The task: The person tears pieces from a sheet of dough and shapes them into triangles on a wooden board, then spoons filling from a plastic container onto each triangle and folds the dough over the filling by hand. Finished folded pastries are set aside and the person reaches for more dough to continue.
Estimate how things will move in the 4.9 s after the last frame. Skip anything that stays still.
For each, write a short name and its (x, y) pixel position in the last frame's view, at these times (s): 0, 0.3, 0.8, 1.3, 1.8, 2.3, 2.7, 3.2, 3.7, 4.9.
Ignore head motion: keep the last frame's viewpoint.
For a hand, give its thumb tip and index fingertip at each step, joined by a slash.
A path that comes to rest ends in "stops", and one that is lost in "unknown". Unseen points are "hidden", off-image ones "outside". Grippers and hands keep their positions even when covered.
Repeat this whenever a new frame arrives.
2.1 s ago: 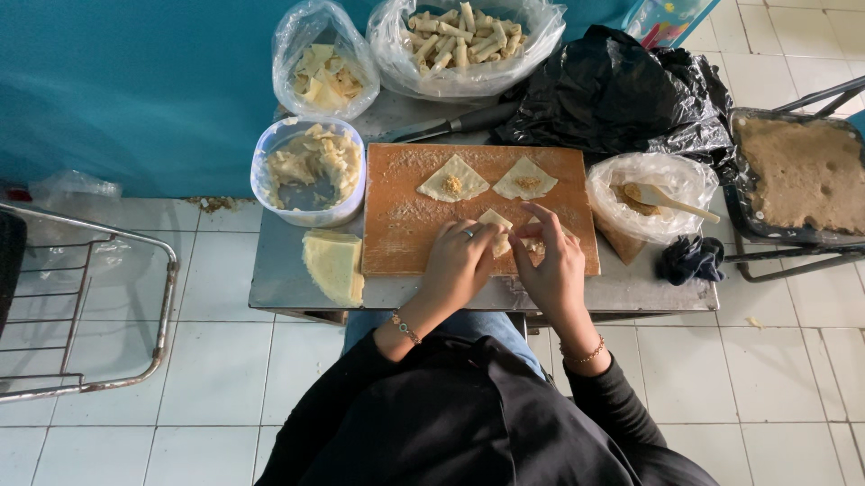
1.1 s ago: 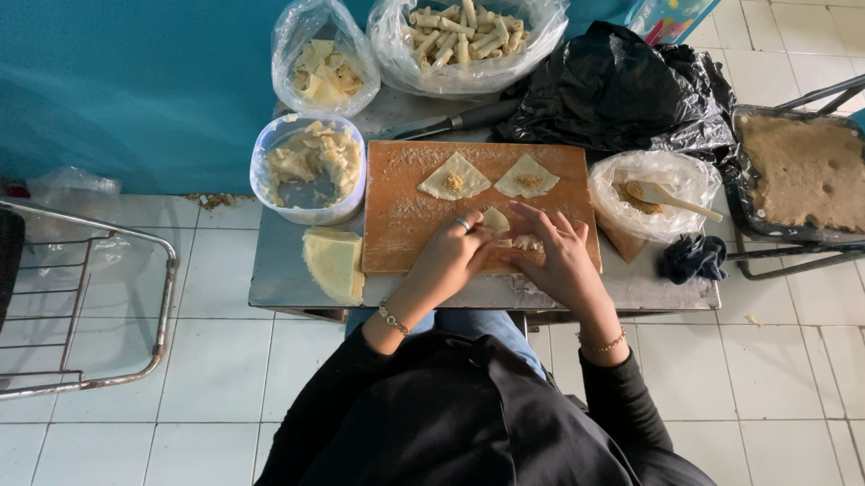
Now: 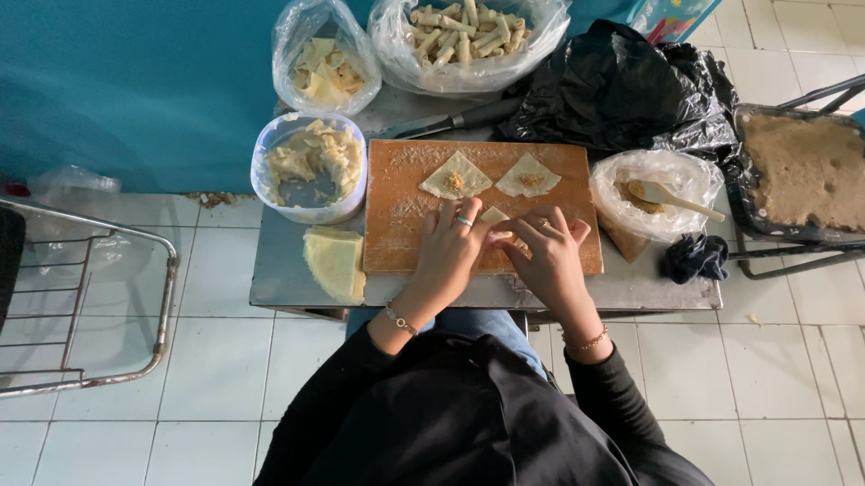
filled dough wrapper: (495, 220) (492, 220) (493, 219) (490, 213) (489, 210) (486, 205) (481, 198) (470, 233) hidden hidden
left hand: (484, 240)/(486, 224) (481, 235)/(480, 225) (481, 239)/(486, 219) (474, 246)/(482, 217) (474, 235)/(482, 205) (459, 230)/(482, 186) (451, 234)/(458, 202) (466, 243)/(460, 225) (442, 229)/(424, 206) (534, 242)/(535, 234)
right hand: (497, 244)/(498, 231) (499, 236)/(497, 229) (497, 237)/(496, 228) (502, 228)/(495, 215) (514, 232)/(492, 202) (499, 226)/(490, 205) (497, 210)/(493, 193) (483, 234)/(470, 218) (483, 155)/(480, 141) (575, 242)/(586, 236)

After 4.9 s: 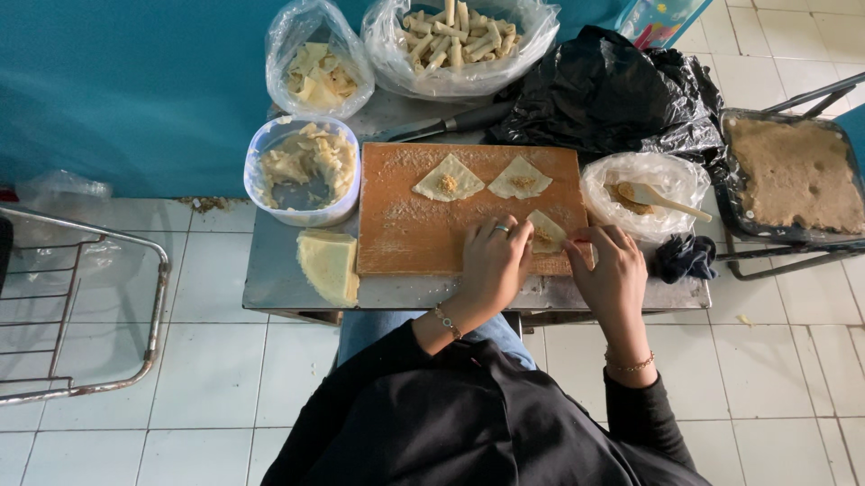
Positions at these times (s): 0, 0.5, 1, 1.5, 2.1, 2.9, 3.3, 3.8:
filled dough wrapper: (545, 234) (545, 232) (541, 228) (542, 225) (538, 222) stops
left hand: (528, 245)/(528, 236) (538, 248)/(548, 222) (538, 246)/(536, 236) (542, 243)/(531, 243) (525, 233)/(535, 229) (516, 237)/(522, 235) stops
right hand: (568, 244)/(578, 238) (563, 240)/(578, 216) (556, 251)/(567, 210) (557, 238)/(561, 227) (549, 237)/(554, 226) (549, 239)/(550, 231) (551, 234)/(549, 225) (545, 232)/(546, 225)

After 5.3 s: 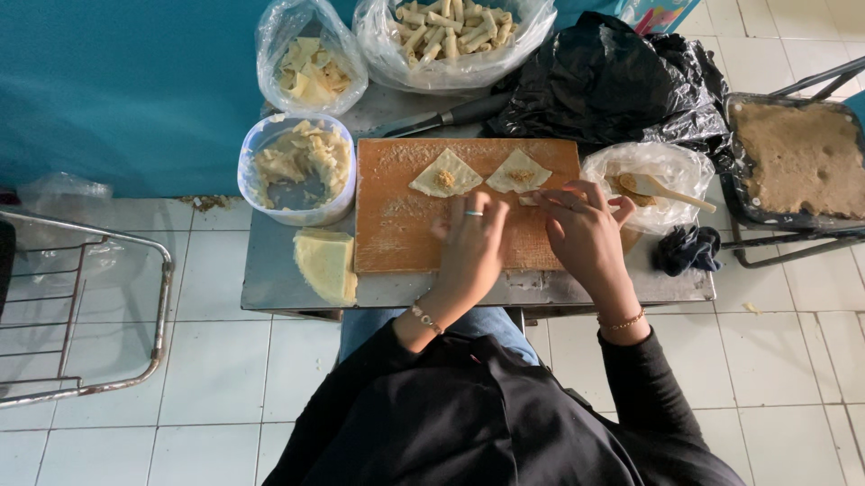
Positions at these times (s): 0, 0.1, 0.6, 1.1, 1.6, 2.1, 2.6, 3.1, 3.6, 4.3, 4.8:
filled dough wrapper: (530, 198) (530, 198) (513, 219) hidden hidden hidden hidden hidden hidden hidden hidden
filled dough wrapper: (446, 175) (446, 175) (446, 175) (446, 175) (449, 171) (454, 170) (470, 208) (473, 226) stops
left hand: (492, 234)/(502, 215) (485, 233)/(485, 231) (466, 247)/(462, 249) (454, 217)/(445, 207) (424, 176)/(415, 176) (424, 171)/(433, 158) (445, 208)/(446, 194) (465, 234)/(463, 219) (462, 233)/(461, 216) (473, 239)/(476, 220) (471, 259)/(468, 243)
right hand: (549, 218)/(536, 201) (545, 211)/(537, 196) (529, 220)/(515, 199) (536, 107)/(536, 57) (473, 175)/(486, 170) (475, 168)/(479, 152) (495, 204)/(503, 182) (485, 238)/(499, 208) (478, 242)/(477, 210) (483, 239)/(497, 205) (481, 257)/(488, 201)

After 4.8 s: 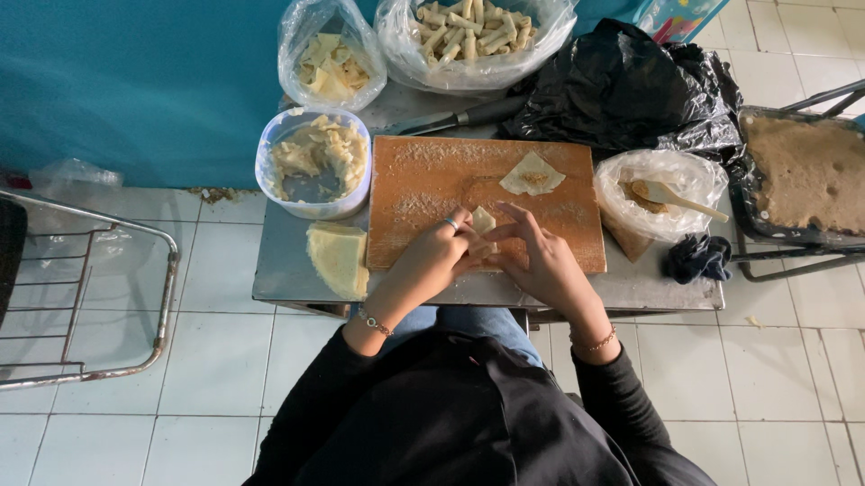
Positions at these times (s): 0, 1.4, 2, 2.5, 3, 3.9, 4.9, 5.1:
left hand: (480, 262)/(477, 246) (475, 243)/(467, 237) (470, 237)/(461, 235) (471, 233)/(472, 227) (473, 235)/(473, 225) (462, 240)/(472, 221) (464, 239)/(466, 198) (462, 233)/(466, 194)
right hand: (491, 260)/(500, 205) (491, 251)/(489, 234) (483, 235)/(485, 231) (487, 234)/(486, 227) (486, 237)/(482, 230) (494, 235)/(494, 227) (495, 243)/(480, 215) (492, 231)/(477, 201)

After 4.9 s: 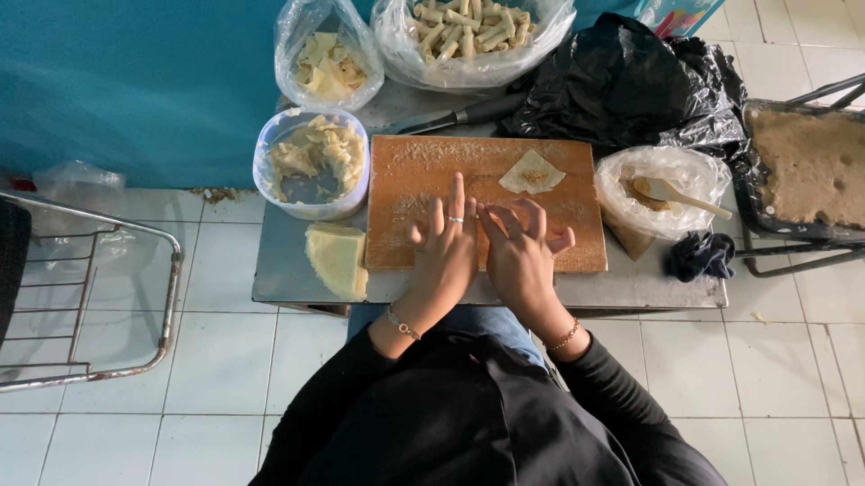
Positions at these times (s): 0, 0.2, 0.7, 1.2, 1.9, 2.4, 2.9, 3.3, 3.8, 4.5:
filled dough wrapper: (478, 212) (476, 207) (477, 203) (473, 203) (481, 189) (465, 200) hidden hidden hidden hidden
filled dough wrapper: (532, 174) (532, 174) (532, 174) (532, 174) (532, 174) (532, 174) (532, 174) (532, 174) (533, 171) (523, 192)
left hand: (465, 237)/(467, 196) (464, 230)/(467, 191) (463, 239)/(466, 193) (452, 238)/(460, 217) (452, 242)/(461, 226) (446, 237)/(447, 215) (446, 237)/(446, 219) (486, 212)/(479, 204) (504, 166)/(505, 161) (497, 190)/(504, 175)
right hand: (497, 240)/(482, 212) (494, 228)/(478, 198) (497, 231)/(481, 197) (497, 224)/(484, 197) (496, 197)/(485, 166) (480, 207)/(475, 158) (539, 34)/outside (553, 120)/(545, 90) (551, 172)/(557, 166) (543, 191)/(545, 176)

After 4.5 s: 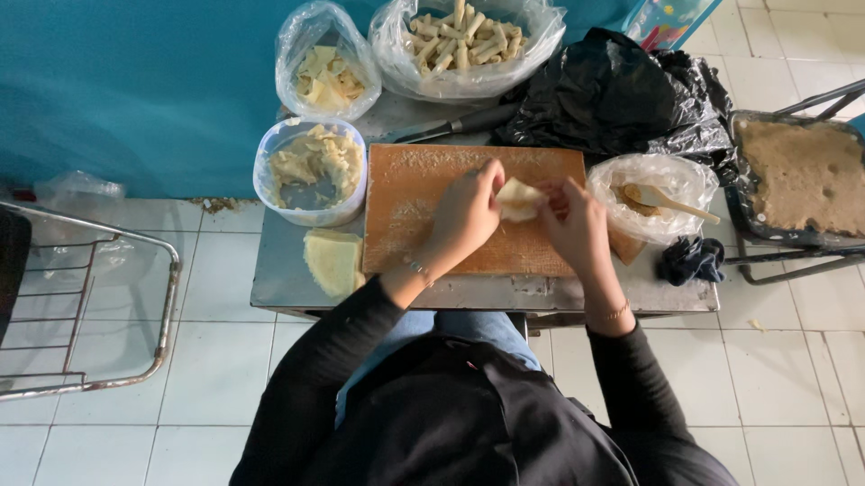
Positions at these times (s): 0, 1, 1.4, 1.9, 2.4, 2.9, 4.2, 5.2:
filled dough wrapper: (519, 200) (506, 239) (505, 238) (504, 238) (503, 232) stops
left hand: (494, 198)/(500, 183) (508, 247)/(506, 230) (504, 250)/(509, 229) (507, 264)/(512, 248) (510, 256)/(509, 241) (501, 246)/(498, 235) (494, 254)/(497, 238) (488, 257)/(489, 222)
right hand: (540, 199)/(541, 184) (517, 251)/(549, 206) (514, 251)/(540, 208) (518, 266)/(531, 202) (518, 251)/(518, 220) (512, 247)/(518, 234) (517, 251)/(510, 238) (522, 252)/(502, 227)

